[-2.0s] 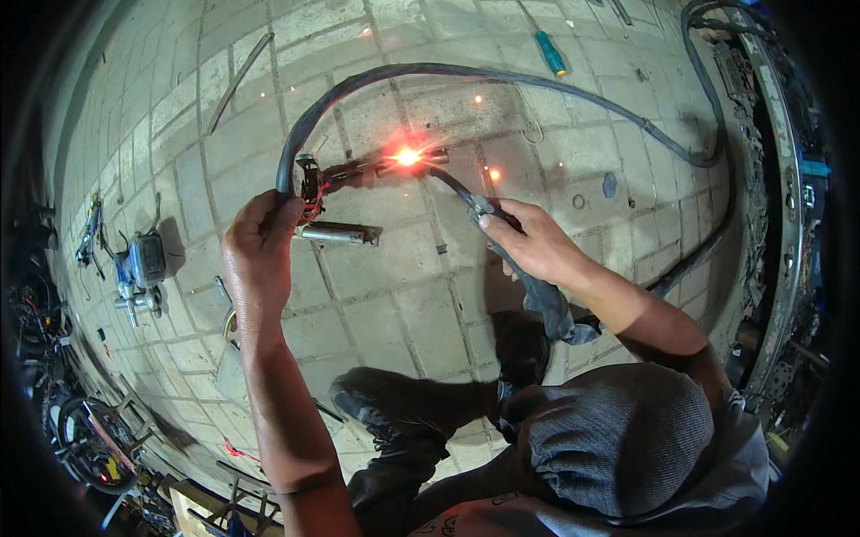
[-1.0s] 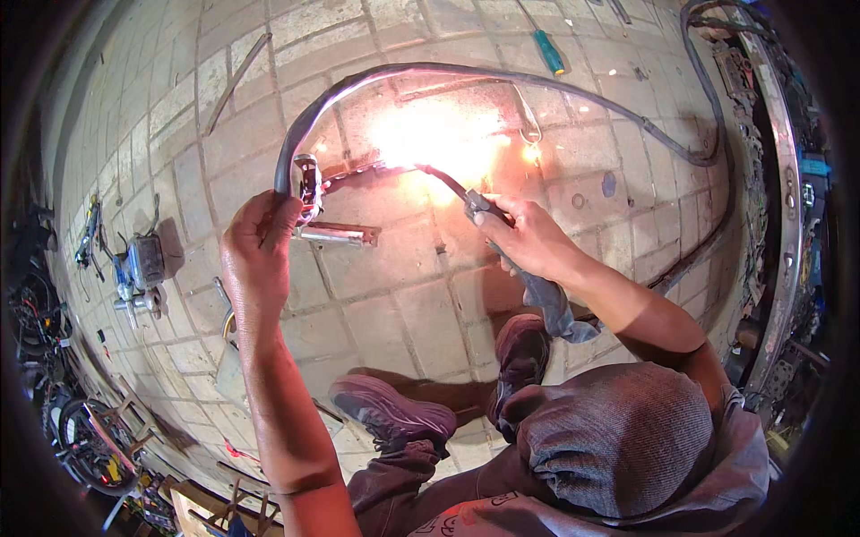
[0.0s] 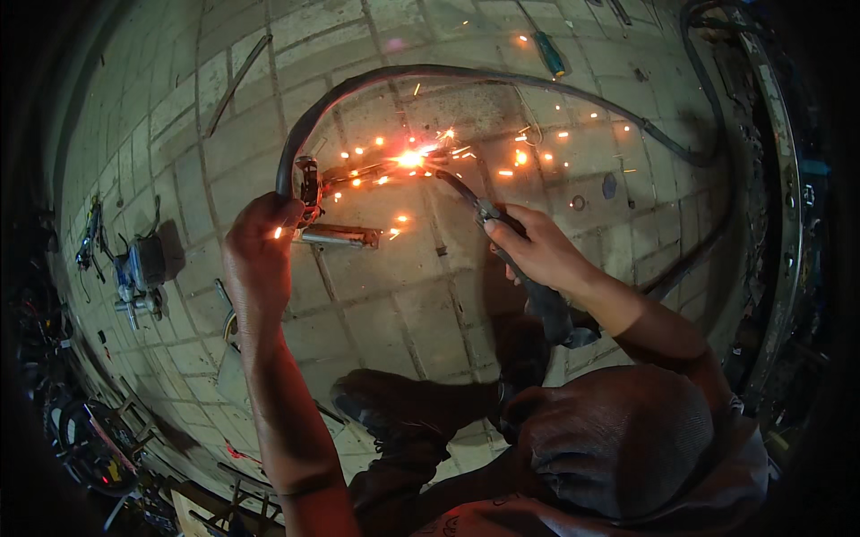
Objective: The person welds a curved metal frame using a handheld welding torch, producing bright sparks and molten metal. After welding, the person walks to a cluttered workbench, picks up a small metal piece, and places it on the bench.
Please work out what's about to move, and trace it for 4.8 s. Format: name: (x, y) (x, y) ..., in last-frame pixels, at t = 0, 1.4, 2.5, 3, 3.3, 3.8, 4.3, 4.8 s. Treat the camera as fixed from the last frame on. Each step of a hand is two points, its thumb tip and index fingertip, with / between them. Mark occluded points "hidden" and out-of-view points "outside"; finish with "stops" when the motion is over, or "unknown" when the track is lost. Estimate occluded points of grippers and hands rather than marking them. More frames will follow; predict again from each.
right hand: (488, 227)/(488, 229) (483, 219)/(479, 216) (485, 221)/(485, 226) (484, 220)/(478, 212) (488, 225)/(482, 217) (486, 226)/(486, 228) (496, 227)/(486, 220) (515, 227)/(508, 225)

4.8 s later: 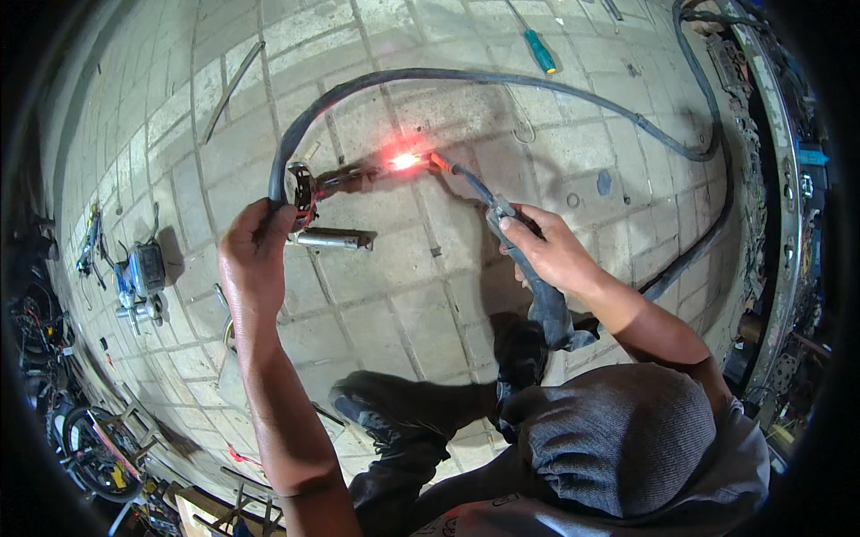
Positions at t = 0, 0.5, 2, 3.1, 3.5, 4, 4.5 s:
left hand: (285, 208)/(281, 206) (267, 192)/(258, 184) (285, 211)/(283, 206) (285, 211)/(281, 203) (275, 212)/(278, 205) (286, 211)/(283, 204) (283, 210)/(282, 206)
right hand: (506, 222)/(500, 221) (503, 215)/(503, 222) (498, 206)/(491, 212) (490, 213)/(496, 226) (488, 214)/(482, 205) (488, 213)/(485, 212) (494, 219)/(496, 228)

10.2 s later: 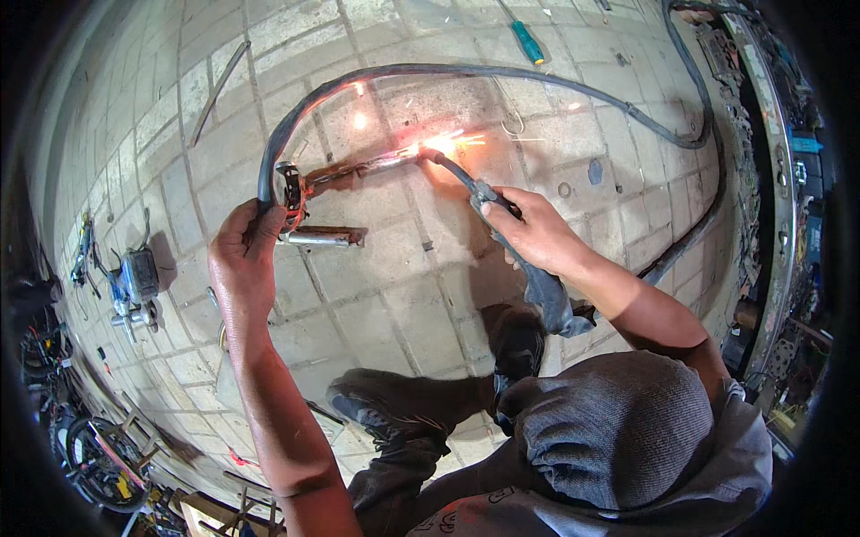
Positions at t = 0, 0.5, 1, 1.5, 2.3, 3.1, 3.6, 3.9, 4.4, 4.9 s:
right hand: (489, 210)/(484, 207) (489, 209)/(486, 217) (491, 210)/(488, 208) (496, 216)/(496, 224) (490, 211)/(495, 226) (488, 210)/(486, 218) (488, 209)/(483, 213) (499, 217)/(492, 212) (491, 210)/(486, 210) (490, 208)/(484, 216)

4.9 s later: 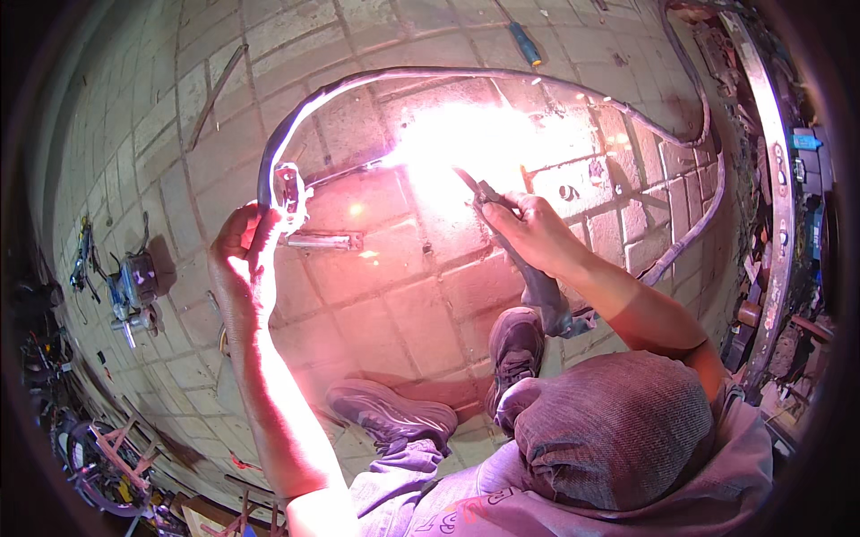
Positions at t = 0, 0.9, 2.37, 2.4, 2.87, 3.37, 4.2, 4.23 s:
welding torch: (509, 238) (509, 238) (605, 248) (609, 253) (685, 326) (688, 306) (666, 200) (665, 196)
red-handled ground clamp with cable: (288, 203) (287, 204) (290, 150) (294, 153) (304, 166) (229, 85) (531, 116) (544, 125)
left hand: (274, 212)/(277, 210) (275, 213)/(273, 208) (283, 145)/(273, 136) (285, 149)/(276, 137) (318, 172)/(306, 111) (236, 93)/(226, 61) (549, 60)/(544, 71) (558, 73)/(552, 87)
right hand: (489, 209)/(483, 218) (492, 213)/(487, 213) (618, 214)/(600, 218) (624, 220)/(606, 223) (704, 316)/(687, 313) (708, 297)/(689, 293) (669, 235)/(662, 223) (663, 226)/(657, 221)

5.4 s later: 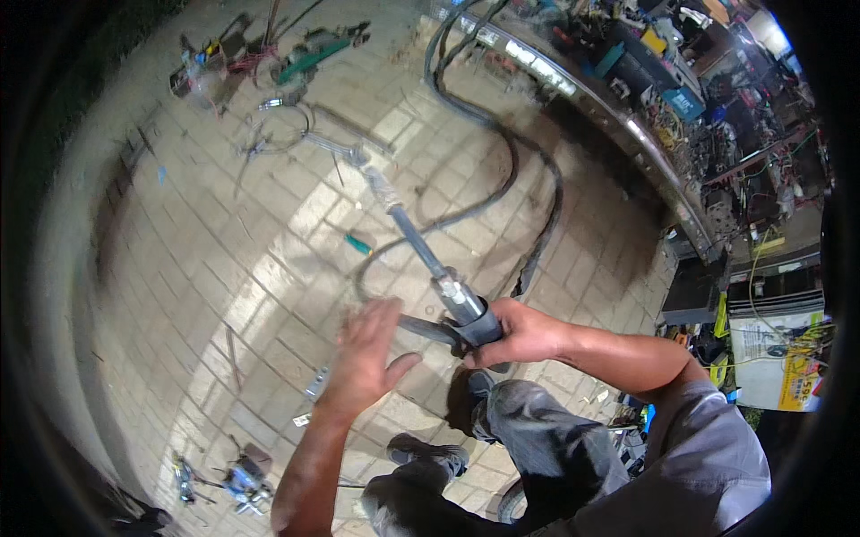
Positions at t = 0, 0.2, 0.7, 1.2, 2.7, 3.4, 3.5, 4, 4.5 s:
welding torch: (470, 313) (577, 233) outside outside outside stops
red-handled ground clamp with cable: (454, 338) (579, 258) outside outside (424, 30) stops
left hand: (406, 351)/(390, 307) (464, 273)/(459, 237) (286, 137)/(275, 142) (311, 364)/(322, 374) (467, 234)/(461, 247) outside unknown
right hand: (471, 364)/(469, 351) (624, 276)/(596, 268) unknown

